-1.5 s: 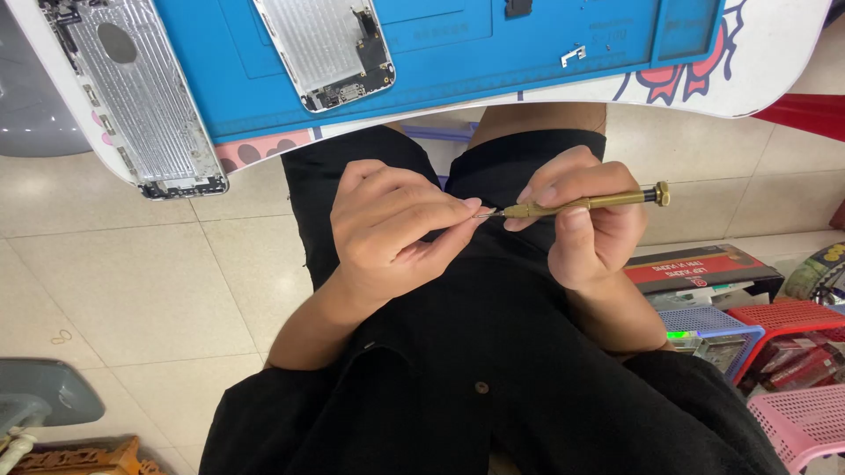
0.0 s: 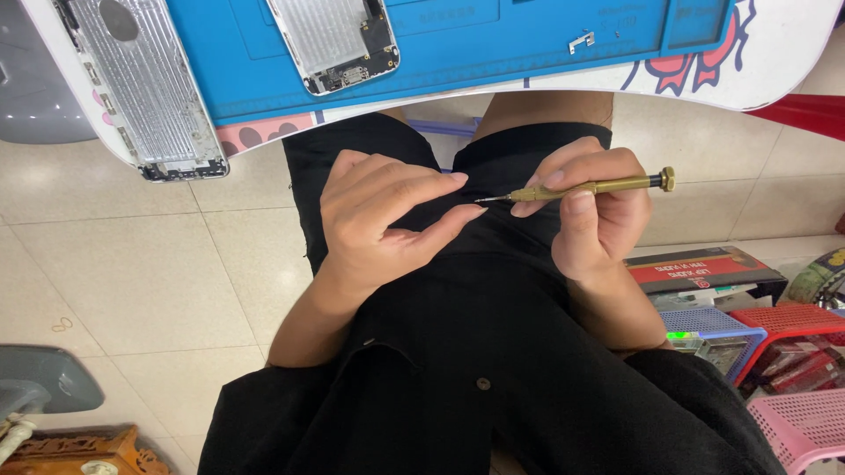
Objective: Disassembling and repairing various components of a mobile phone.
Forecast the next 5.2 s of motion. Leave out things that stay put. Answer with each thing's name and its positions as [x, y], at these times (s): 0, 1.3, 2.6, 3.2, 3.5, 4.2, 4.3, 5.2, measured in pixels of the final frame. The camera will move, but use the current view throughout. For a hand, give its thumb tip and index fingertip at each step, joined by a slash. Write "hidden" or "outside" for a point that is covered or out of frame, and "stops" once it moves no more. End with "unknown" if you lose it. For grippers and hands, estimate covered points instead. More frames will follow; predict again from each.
gold precision screwdriver: [581, 189] [418, 58] [412, 68] [416, 70] [414, 71] [411, 75] [407, 83] hidden
left hand: [480, 210]/[456, 181] [382, 132]/[352, 81] [377, 134]/[352, 84] [376, 134]/[349, 84] [377, 133]/[350, 86] [376, 134]/[348, 85] [376, 133]/[349, 86] [367, 132]/[336, 90]
right hand: [579, 193]/[566, 175] [379, 66]/[386, 46] [381, 70]/[382, 51] [384, 77]/[382, 59] [382, 77]/[381, 59] [380, 82]/[375, 64] [376, 88]/[366, 74] [344, 111]/[352, 100]

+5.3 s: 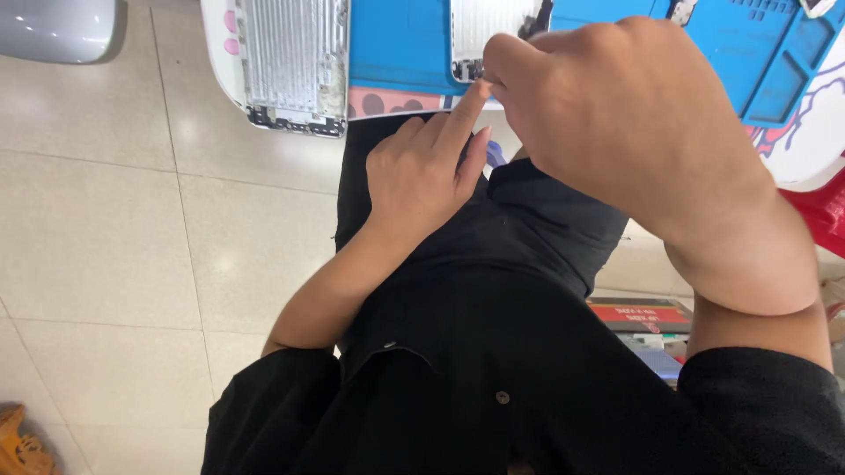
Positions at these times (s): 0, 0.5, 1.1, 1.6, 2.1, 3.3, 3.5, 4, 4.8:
gold precision screwdriver: hidden hidden hidden [648, 60] [603, 104] [789, 130] [826, 80] [817, 66] [810, 75]
left hand: [482, 126]/[481, 75] [480, 126]/[479, 76] [481, 126]/[479, 79] [473, 108]/[479, 67] [493, 92]/[496, 71] [592, 104]/[628, 78] [641, 85]/[678, 64] [644, 84]/[678, 62] [658, 88]/[678, 66]
right hand: [522, 83]/[542, 83] [503, 86]/[523, 79] [471, 74]/[518, 51] [629, 57]/[641, 44] [592, 100]/[605, 89] [805, 136]/[792, 120] [842, 74]/[832, 72] [830, 52]/[816, 53] [827, 61]/[805, 62]

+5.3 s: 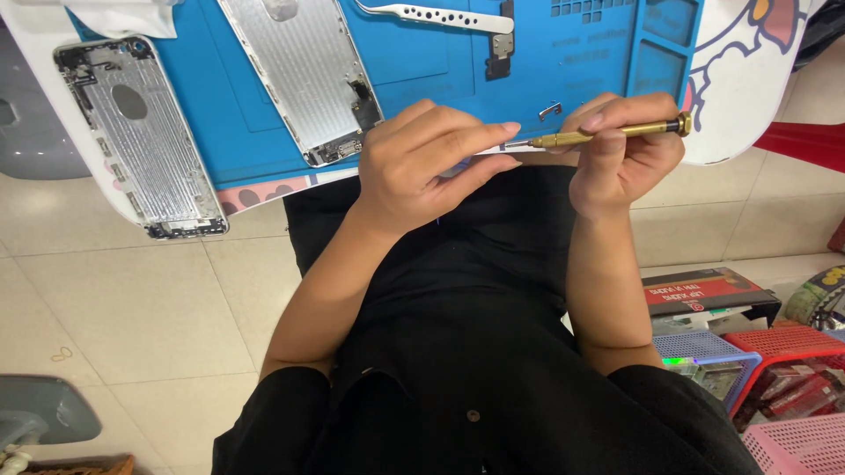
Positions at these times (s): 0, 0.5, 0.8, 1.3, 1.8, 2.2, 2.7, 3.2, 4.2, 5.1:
left hand: [514, 164]/[511, 128] [511, 157]/[508, 136] [509, 153]/[506, 141] [510, 150]/[505, 138] [513, 153]/[508, 141] [514, 154]/[509, 142] [513, 154]/[509, 144] [511, 155]/[511, 143] [515, 155]/[510, 143] [501, 160]/[491, 128]

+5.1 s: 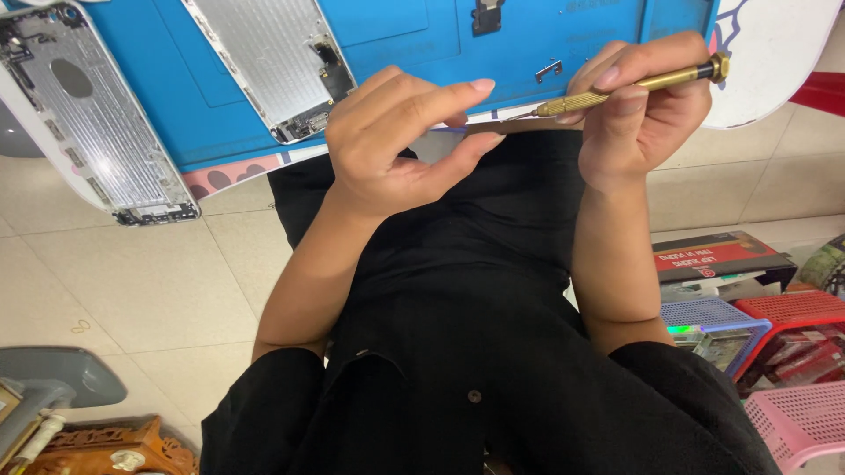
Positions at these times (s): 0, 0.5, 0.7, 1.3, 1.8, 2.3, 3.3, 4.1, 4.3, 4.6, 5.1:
gold precision screwdriver: [623, 91] [543, 97] [420, 108] [363, 124] [361, 129] [360, 132] [322, 136] [302, 154] [285, 153] [285, 158] [292, 169]
left hand: [497, 129]/[482, 91] [321, 146]/[272, 122] [328, 148]/[289, 124] [314, 137]/[282, 116] [310, 136]/[277, 112] [308, 135]/[275, 111] [292, 138]/[271, 118] [296, 147]/[269, 133] [293, 149]/[266, 134] [301, 148]/[272, 135] [302, 150]/[274, 137]
right hand: [629, 100]/[616, 76] [503, 106]/[536, 86] [392, 113]/[412, 86] [329, 130]/[347, 103] [322, 129]/[345, 110] [322, 133]/[346, 109] [276, 150]/[294, 116] [313, 161]/[304, 148] [301, 168]/[302, 153] [309, 170]/[304, 156] [288, 176]/[301, 160]

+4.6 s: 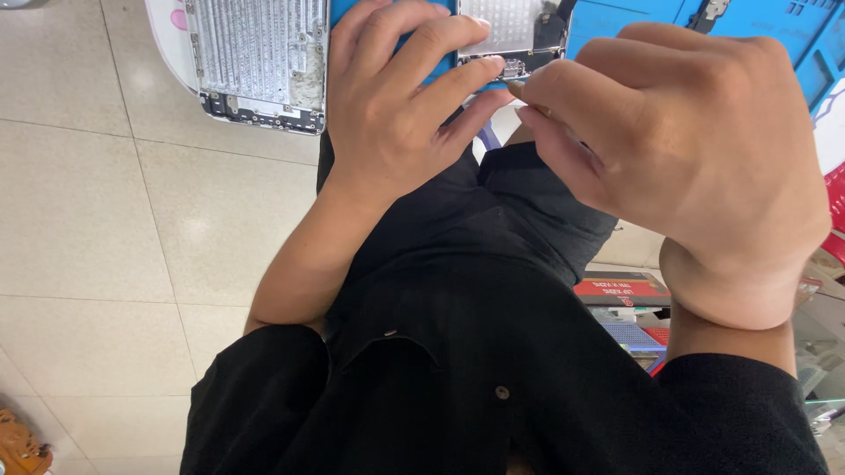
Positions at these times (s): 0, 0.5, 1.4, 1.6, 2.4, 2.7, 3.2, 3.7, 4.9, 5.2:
gold precision screwdriver: [526, 95] [544, 110] [571, 109] [569, 108] [653, 111] [695, 126] [817, 111] [820, 106] [787, 139] [785, 140]
left hand: [501, 93]/[493, 66] [499, 96]/[491, 69] [494, 94]/[492, 66] [495, 94]/[496, 71] [504, 100]/[499, 80] [509, 105]/[503, 93] [515, 123]/[496, 88] [615, 124]/[628, 115] [749, 107]/[787, 84] [749, 109]/[781, 89]
right hand: [548, 118]/[567, 99] [526, 117]/[573, 102] [534, 106]/[592, 124] [523, 98]/[592, 127] [641, 98]/[644, 113] [673, 122]/[692, 117] [804, 105]/[828, 98] [815, 88]/[823, 88] [778, 121]/[785, 114] [776, 124]/[785, 114]

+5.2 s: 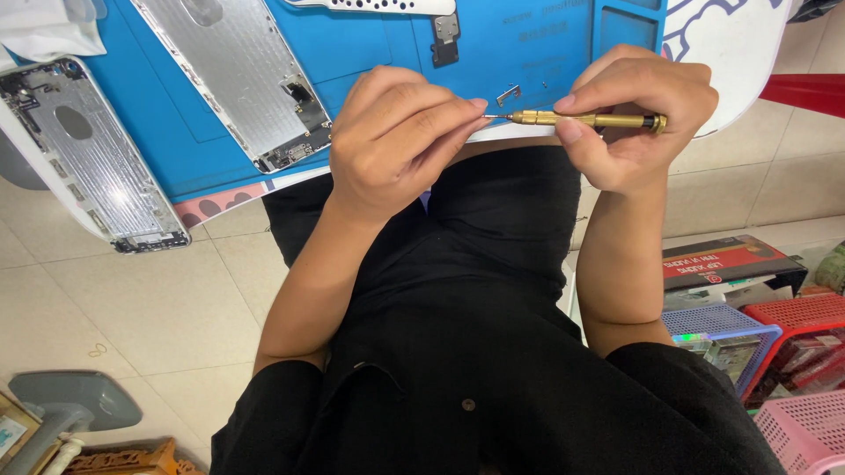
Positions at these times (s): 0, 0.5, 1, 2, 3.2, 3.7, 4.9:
gold precision screwdriver: [581, 120] [582, 122] [580, 124] [580, 125] [585, 120] [581, 121] [335, 146]
left hand: [488, 120]/[480, 105] [489, 126]/[479, 107] [487, 128]/[481, 113] [487, 131]/[481, 113] [470, 155]/[438, 122] [329, 200]/[315, 199] [293, 152]/[268, 132]
right hand: [560, 110]/[573, 95] [560, 114]/[574, 102] [559, 113]/[573, 101] [557, 114]/[570, 101] [567, 116]/[580, 98] [555, 126]/[568, 103] [296, 162]/[329, 128]

